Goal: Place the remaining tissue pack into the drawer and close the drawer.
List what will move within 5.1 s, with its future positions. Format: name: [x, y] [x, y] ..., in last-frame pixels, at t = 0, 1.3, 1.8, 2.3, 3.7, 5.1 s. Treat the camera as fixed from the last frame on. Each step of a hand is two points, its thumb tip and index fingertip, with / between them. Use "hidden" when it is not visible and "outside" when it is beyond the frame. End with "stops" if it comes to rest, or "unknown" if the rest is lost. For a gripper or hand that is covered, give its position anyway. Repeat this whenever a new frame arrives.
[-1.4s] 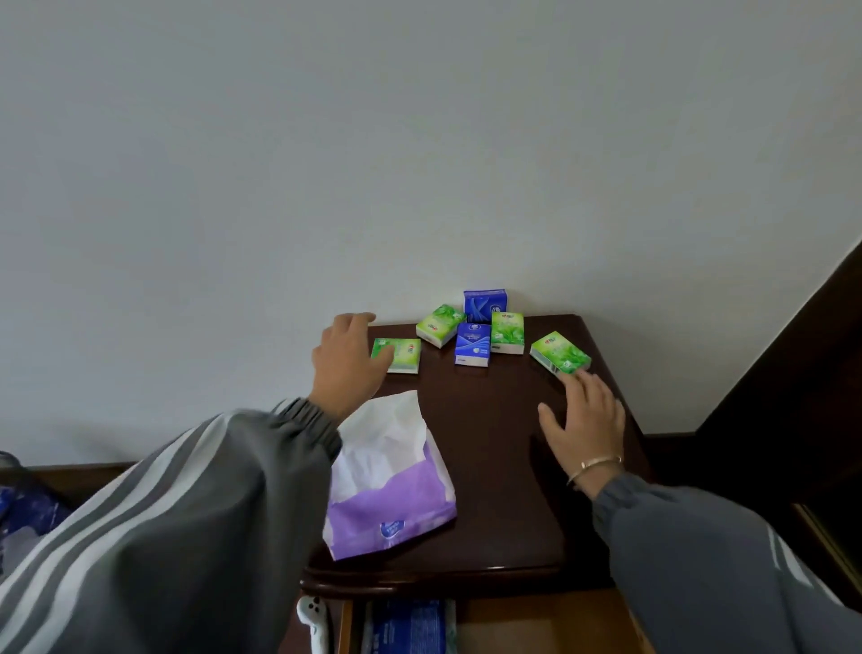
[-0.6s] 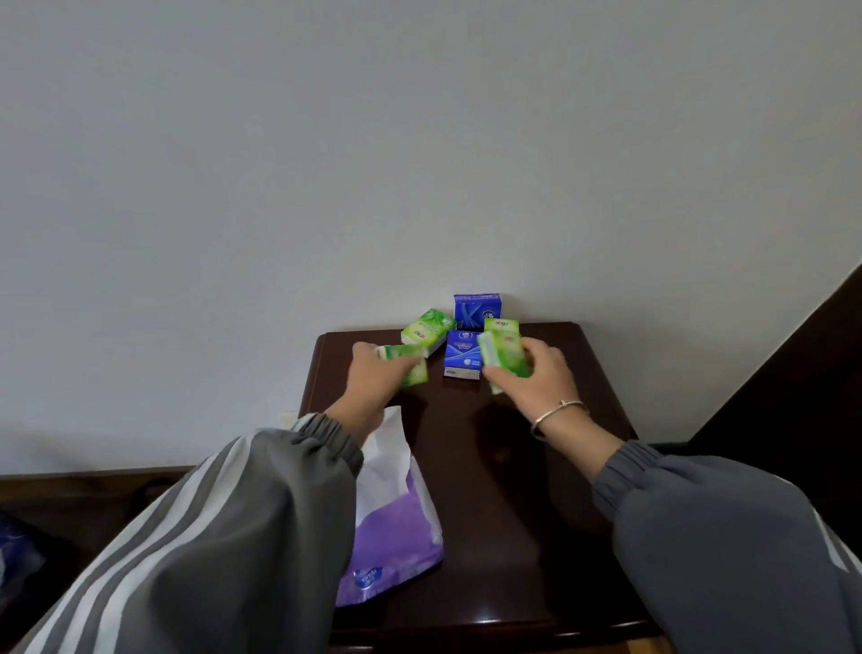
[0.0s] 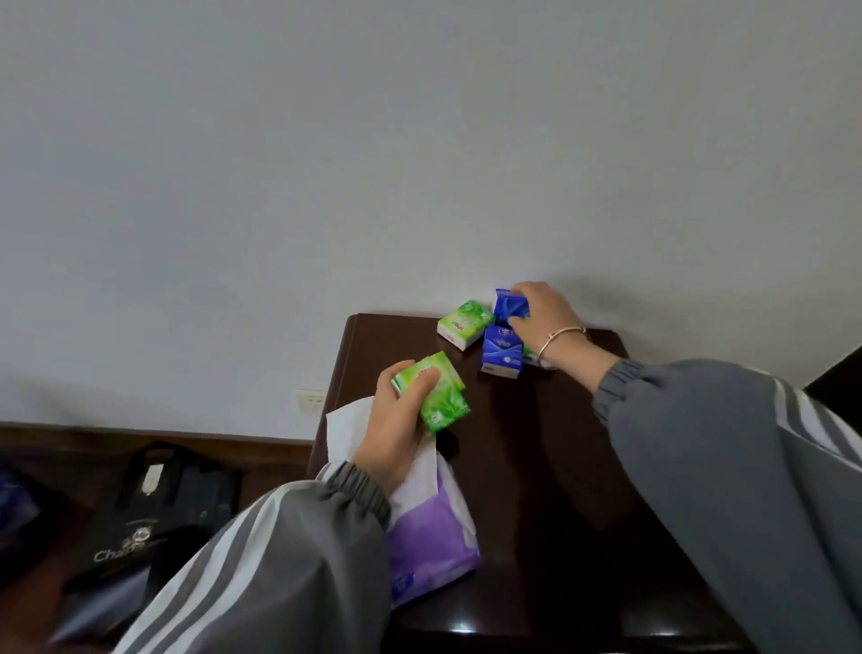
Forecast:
green pocket tissue pack: [424, 373] [410, 367] [395, 340] outside outside hidden
green pocket tissue pack: [442, 399] [426, 388] [424, 366] outside outside outside
blue pocket tissue pack: [510, 306] [471, 342] [539, 373] outside hidden outside
blue pocket tissue pack: [502, 351] [495, 364] [531, 409] outside outside outside
left hand: [435, 374]/[424, 366] [417, 366]/[416, 363] [417, 341]/[410, 349] outside outside outside
right hand: [516, 316]/[515, 289] [458, 341]/[493, 327] [523, 367]/[542, 352] outside outside outside

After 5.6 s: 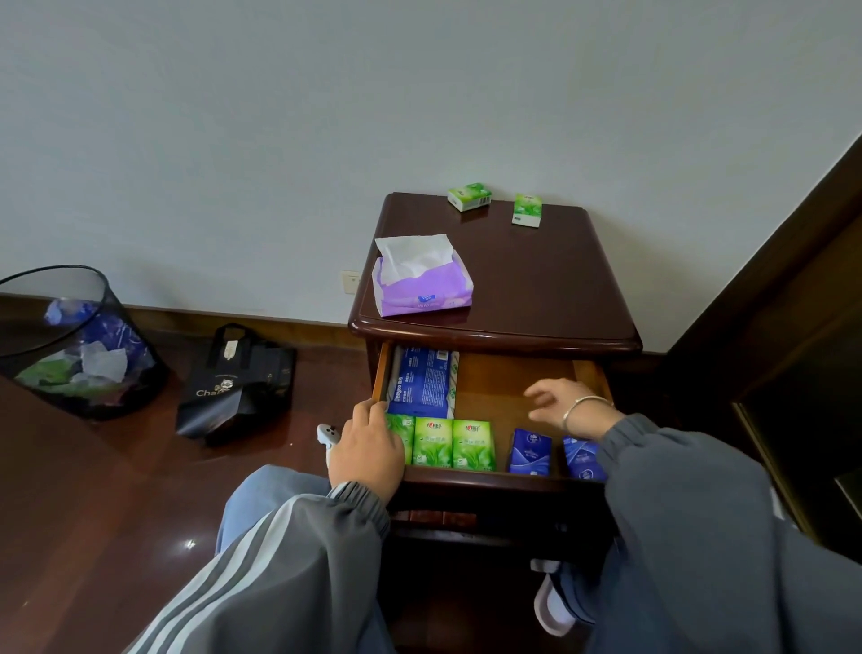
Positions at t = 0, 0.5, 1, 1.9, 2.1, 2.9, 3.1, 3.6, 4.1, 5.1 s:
blue pocket tissue pack: [583, 458] [579, 456] [528, 449] [512, 448] stops
green pocket tissue pack: [469, 197] [469, 197] [469, 197] [469, 197] [469, 197] [478, 193] [500, 173] [536, 199] [522, 237] [558, 440]
green pocket tissue pack: [527, 210] [527, 210] [527, 210] [527, 210] [527, 210] [527, 210] [527, 210] [542, 213] [535, 254] [568, 456]
left hand: [385, 427]/[381, 400] [386, 426]/[382, 400] [387, 427]/[383, 403] [388, 429]/[385, 403] [380, 386]/[377, 364] [483, 202]/[464, 185] [511, 174]/[481, 173] [543, 218]/[518, 201] [542, 261]/[531, 233] [388, 432]/[372, 420]
right hand: [526, 417]/[523, 395] [571, 466]/[556, 429] [517, 439]/[522, 410] [505, 432]/[522, 412] [531, 373]/[533, 358] [525, 284]/[553, 258] [526, 285]/[553, 259] [526, 284]/[553, 259] [567, 226]/[541, 243] [568, 435]/[559, 412]

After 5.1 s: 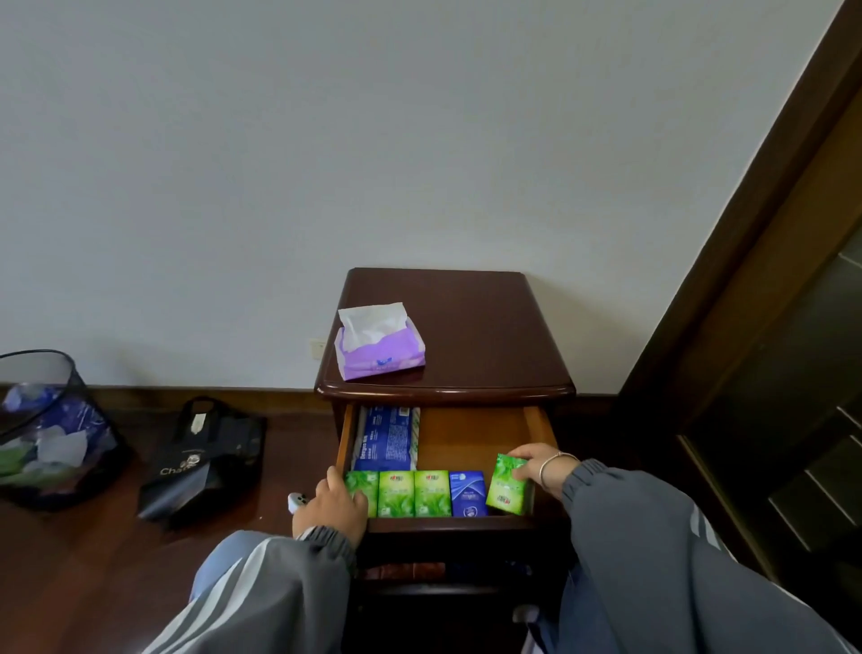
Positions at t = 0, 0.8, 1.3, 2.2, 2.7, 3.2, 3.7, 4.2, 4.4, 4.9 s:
purple soft tissue pack: [379, 344] [379, 344] [379, 344] [393, 403] [428, 435] [441, 432] stops
left hand: [351, 489]/[337, 479] [353, 486]/[340, 483] [363, 368]/[360, 331] [377, 444]/[383, 441] [434, 454]/[439, 455] [457, 451]/[460, 452] [467, 461]/[459, 451] [462, 463]/[455, 452] [428, 461]/[426, 432] [347, 530]/[332, 446]
right hand: [516, 477]/[508, 457] [497, 490]/[498, 452] [498, 402]/[511, 371] [514, 398]/[512, 369] [515, 398]/[511, 368] [515, 401]/[511, 369] [516, 401]/[511, 369] [523, 408]/[511, 370] [518, 413]/[514, 379] [542, 523]/[548, 442]

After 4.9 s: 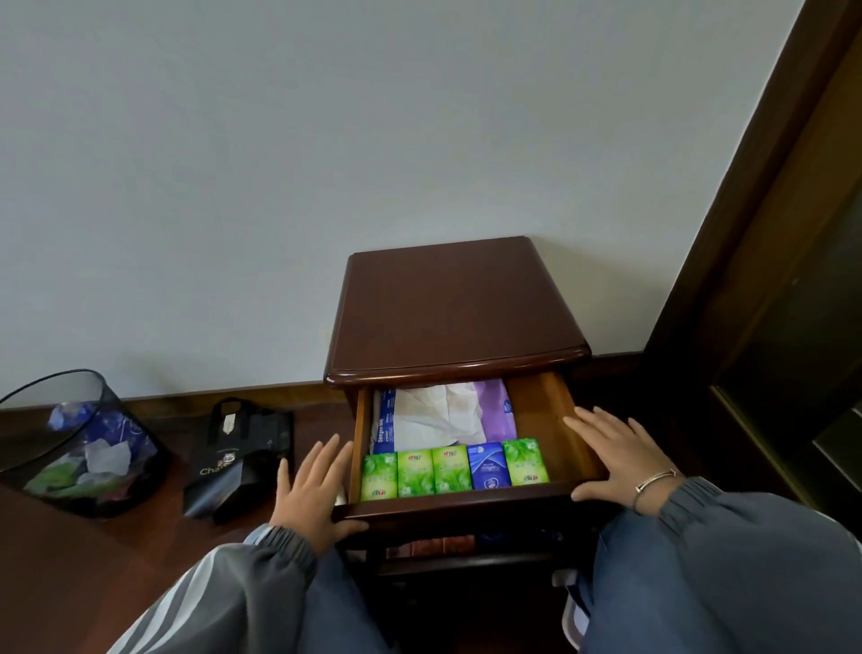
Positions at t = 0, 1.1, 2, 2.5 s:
upper wooden drawer: [471, 445] [458, 392] stops
left hand: [370, 512]/[345, 433] [367, 405]/[351, 373] [398, 550]/[388, 552] [351, 522]/[379, 529]
right hand: [565, 489]/[565, 407] [541, 389]/[560, 354] [587, 514]/[583, 523] [587, 495]/[574, 499]

